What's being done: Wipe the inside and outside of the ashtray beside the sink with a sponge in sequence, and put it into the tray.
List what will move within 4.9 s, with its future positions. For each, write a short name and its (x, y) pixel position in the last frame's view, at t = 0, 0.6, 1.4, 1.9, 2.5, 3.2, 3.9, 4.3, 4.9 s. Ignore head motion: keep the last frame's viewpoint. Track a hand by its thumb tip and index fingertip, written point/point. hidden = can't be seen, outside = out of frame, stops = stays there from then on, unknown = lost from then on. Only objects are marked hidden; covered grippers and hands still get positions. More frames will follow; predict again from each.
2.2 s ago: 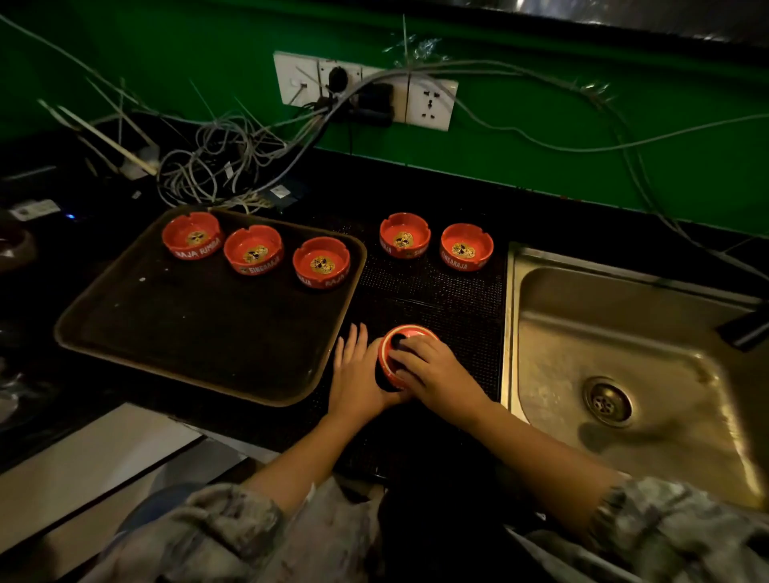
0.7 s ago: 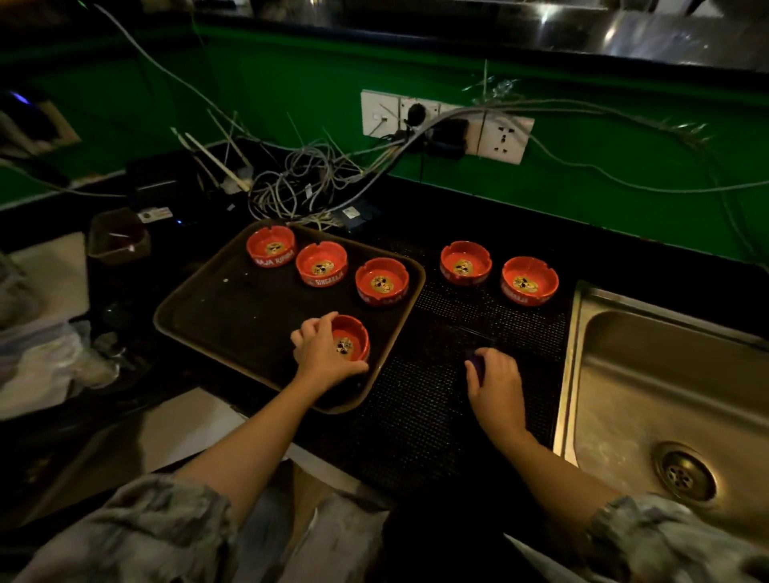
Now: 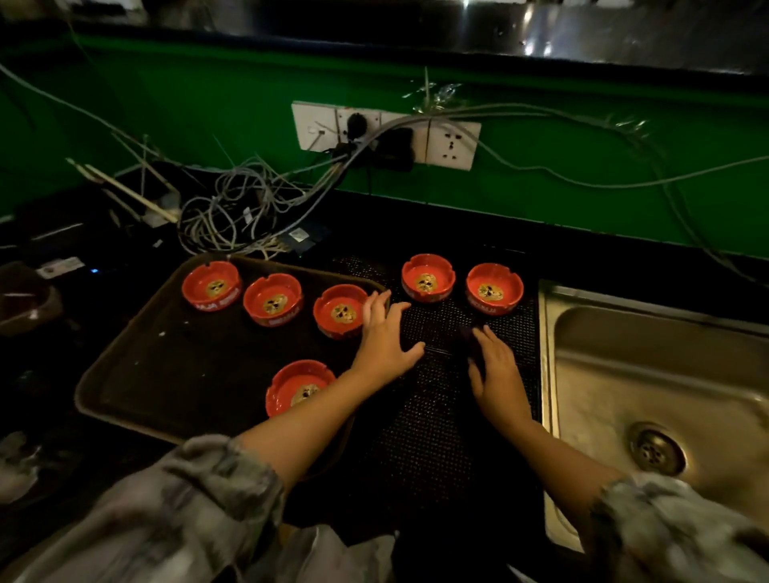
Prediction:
red ashtray: (428, 279) (430, 276) (437, 385) (453, 432) (437, 430) (442, 431) (442, 424) stops
dark purple sponge: (473, 341) (472, 345) (472, 350) (481, 357) (429, 424) (437, 440) (438, 428) (433, 432) (431, 431)
left hand: (423, 340)/(405, 301) (455, 293)/(412, 258) (465, 417)/(409, 348) (486, 470)/(414, 384) (455, 470)/(401, 407) (466, 466)/(407, 410) (478, 468)/(410, 390) (454, 461)/(418, 392) (459, 458)/(408, 401)
right hand: (469, 364)/(475, 331) (462, 373)/(469, 336) (465, 368)/(474, 336) (482, 375)/(484, 340) (438, 449)/(426, 411) (449, 449)/(424, 431) (460, 453)/(435, 427) (438, 444)/(419, 421) (447, 457)/(431, 439)

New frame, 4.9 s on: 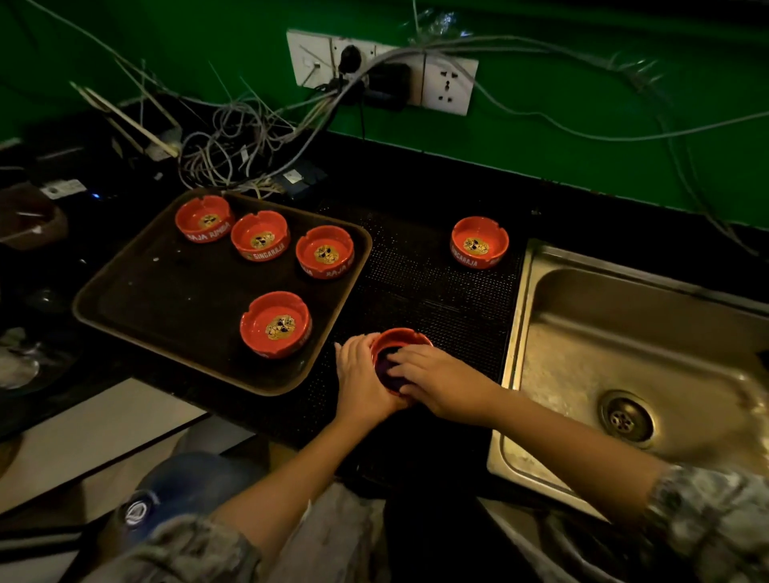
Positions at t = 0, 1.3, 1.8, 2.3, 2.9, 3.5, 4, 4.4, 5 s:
red ashtray: (400, 359) (401, 360) (395, 359) (395, 357) (399, 363) (404, 360) (414, 358) (438, 328) (409, 365)
dark purple sponge: (390, 364) (393, 361) (387, 361) (389, 364) (390, 367) (397, 372) (453, 325) (471, 341) (421, 342)
left hand: (414, 390)/(377, 338) (407, 400)/(390, 318) (407, 393)/(387, 327) (417, 383)/(373, 327) (404, 402)/(406, 321) (407, 405)/(406, 324) (433, 398)/(423, 317) (459, 362)/(432, 299) (427, 407)/(390, 331)
right hand: (401, 387)/(392, 372) (400, 373)/(391, 354) (397, 372)/(388, 357) (389, 370)/(379, 356) (405, 392)/(384, 364) (414, 389)/(392, 382) (459, 338)/(447, 316) (463, 360)/(463, 321) (439, 359)/(422, 331)

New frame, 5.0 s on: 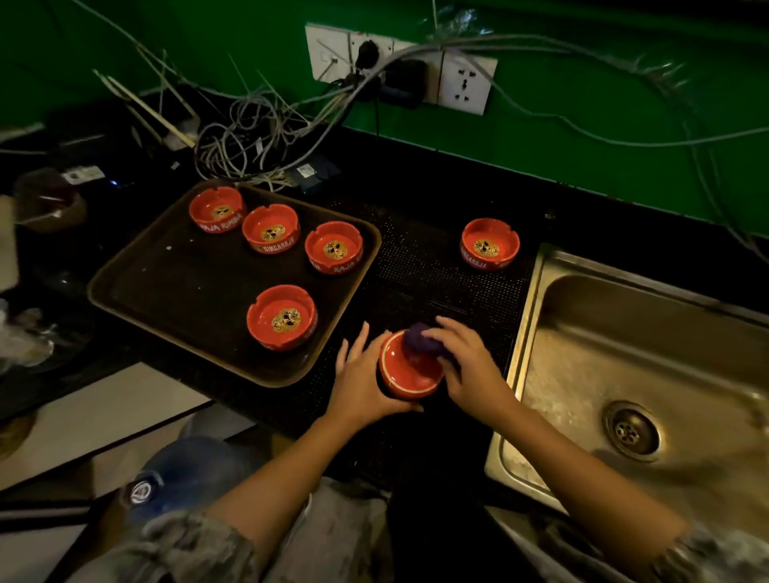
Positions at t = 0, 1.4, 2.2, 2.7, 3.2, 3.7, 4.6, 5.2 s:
red ashtray: (411, 364) (405, 365) (408, 363) (412, 364) (399, 324) (220, 280) (214, 285) (214, 285)
dark purple sponge: (424, 341) (397, 367) (421, 354) (442, 373) (449, 341) (410, 306) (452, 299) (454, 299)
left hand: (427, 407)/(394, 329) (416, 398)/(382, 333) (427, 407)/(382, 333) (432, 404)/(393, 337) (429, 347)/(385, 295) (241, 282)/(189, 252) (413, 259)/(407, 226) (501, 269)/(477, 217)
right hand: (442, 359)/(426, 331) (402, 390)/(392, 361) (429, 371)/(419, 345) (453, 391)/(439, 367) (441, 343)/(430, 328) (407, 309)/(410, 297) (437, 316)/(450, 297) (438, 317)/(448, 292)

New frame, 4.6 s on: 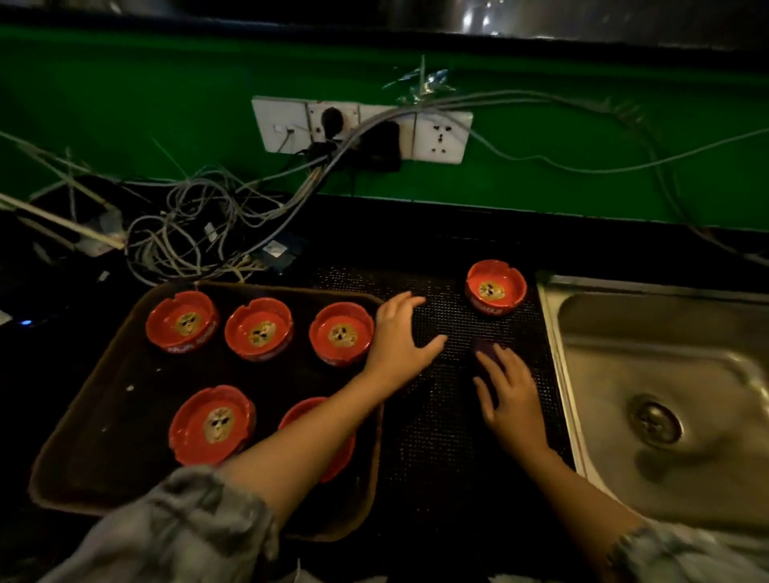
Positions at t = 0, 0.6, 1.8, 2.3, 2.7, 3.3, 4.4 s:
red ashtray: (495, 287) (494, 286) (473, 462) (468, 460) (472, 454) (465, 452) (473, 462)
dark purple sponge: (485, 358) (486, 357) (493, 413) (454, 468) (460, 444) (462, 465) (475, 473)
left hand: (444, 333)/(422, 296) (515, 311)/(472, 262) (514, 501)/(432, 423) (504, 508)/(418, 438) (511, 492)/(435, 426) (497, 475)/(431, 436) (499, 511)/(441, 409)
right hand: (478, 381)/(481, 356) (477, 381)/(478, 352) (500, 428)/(496, 402) (456, 474)/(436, 458) (471, 452)/(451, 433) (465, 473)/(444, 451) (490, 488)/(461, 478)

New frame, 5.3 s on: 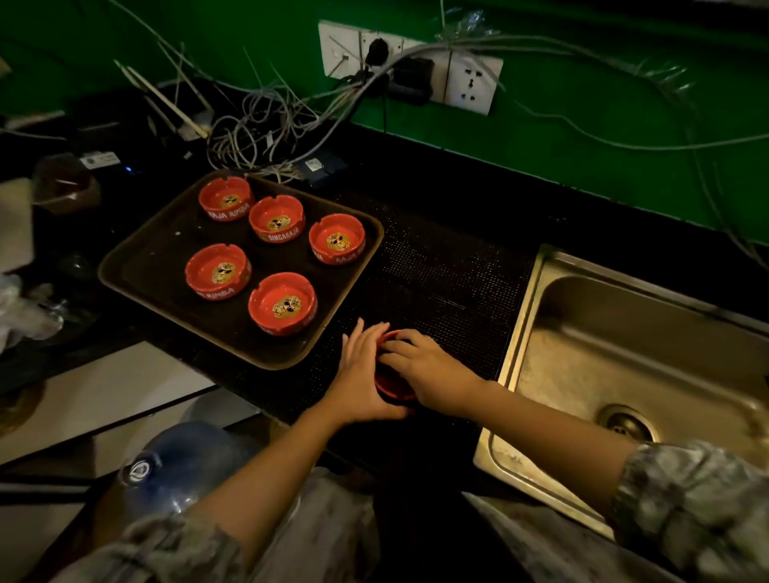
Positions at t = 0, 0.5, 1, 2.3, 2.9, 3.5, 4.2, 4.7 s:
red ashtray: (400, 365) (398, 366) (400, 360) (433, 333) (402, 371) stops
dark purple sponge: (390, 364) (392, 369) (392, 364) (464, 326) (450, 319) (404, 365) (403, 353) (406, 351)
left hand: (413, 407)/(386, 324) (416, 400)/(382, 329) (415, 393)/(383, 325) (458, 362)/(414, 307) (427, 413)/(362, 338) (416, 404)/(365, 343) stops
right hand: (402, 385)/(381, 360) (397, 384)/(378, 363) (397, 376)/(383, 350) (460, 357)/(467, 323) (457, 340)/(455, 308) (415, 387)/(410, 359) (399, 366)/(393, 337) (411, 368)/(402, 340)

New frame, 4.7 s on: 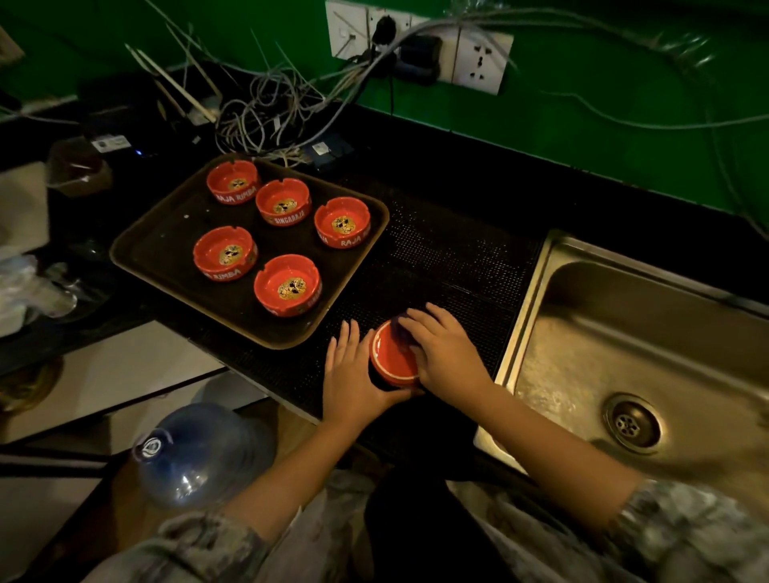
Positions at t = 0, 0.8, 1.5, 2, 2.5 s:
red ashtray: (399, 352) (404, 349) (432, 333) (209, 211) (172, 228)
dark purple sponge: (408, 333) (389, 360) (478, 343) (445, 344) (437, 348)
left hand: (419, 387)/(369, 327) (405, 383)/(368, 323) (453, 369)/(421, 299) (235, 219)/(178, 186) (197, 239)/(156, 207)
right hand: (414, 349)/(404, 321) (396, 375)/(381, 345) (464, 346)/(470, 326) (436, 354)/(450, 336) (409, 367)/(454, 360)

